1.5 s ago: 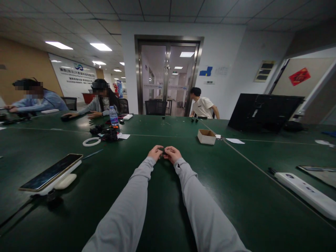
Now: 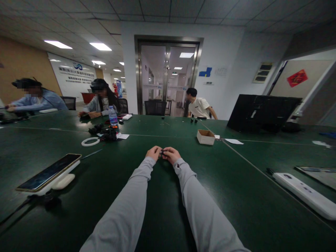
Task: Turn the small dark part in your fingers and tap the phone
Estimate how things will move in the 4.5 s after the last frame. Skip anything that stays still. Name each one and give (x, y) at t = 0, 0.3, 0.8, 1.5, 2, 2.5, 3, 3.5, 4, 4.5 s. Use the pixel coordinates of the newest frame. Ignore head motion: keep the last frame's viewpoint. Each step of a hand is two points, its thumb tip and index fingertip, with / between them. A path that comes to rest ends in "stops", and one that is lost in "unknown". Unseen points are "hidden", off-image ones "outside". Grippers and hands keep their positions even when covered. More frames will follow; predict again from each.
small black plastic part: (162, 152) (163, 152) (163, 151) (163, 152) (163, 152) (163, 152) (163, 152) (164, 151) (163, 150) (166, 158)
left hand: (161, 149)/(162, 150) (161, 150)/(163, 150) (162, 152)/(163, 148) (161, 151)/(163, 149) (162, 149)/(161, 152) (163, 150)/(161, 152) (163, 149)/(161, 150) (163, 149)/(162, 146) (162, 148)/(159, 142) (165, 160)/(167, 153)
right hand: (163, 152)/(165, 150) (163, 152)/(165, 150) (164, 152)/(165, 150) (163, 153)/(165, 150) (164, 152)/(165, 150) (164, 152)/(166, 149) (164, 150)/(165, 148) (166, 146)/(164, 149) (165, 146)/(164, 148) (164, 162)/(167, 159)

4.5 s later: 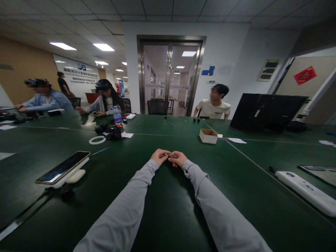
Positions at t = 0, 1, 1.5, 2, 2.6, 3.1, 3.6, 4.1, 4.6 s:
small black plastic part: (170, 156) (261, 194) (263, 195) stops
small black plastic part: (67, 192) hidden hidden (95, 177) (155, 154) (160, 151) (161, 149) stops
right hand: (167, 160)/(170, 157) (265, 196)/(261, 188) (263, 193)/(260, 189) (261, 194)/(262, 190) (260, 195)/(263, 191) (264, 195)/(261, 189) (242, 159)/(253, 145) (164, 147)/(165, 147) (166, 150)/(168, 146)

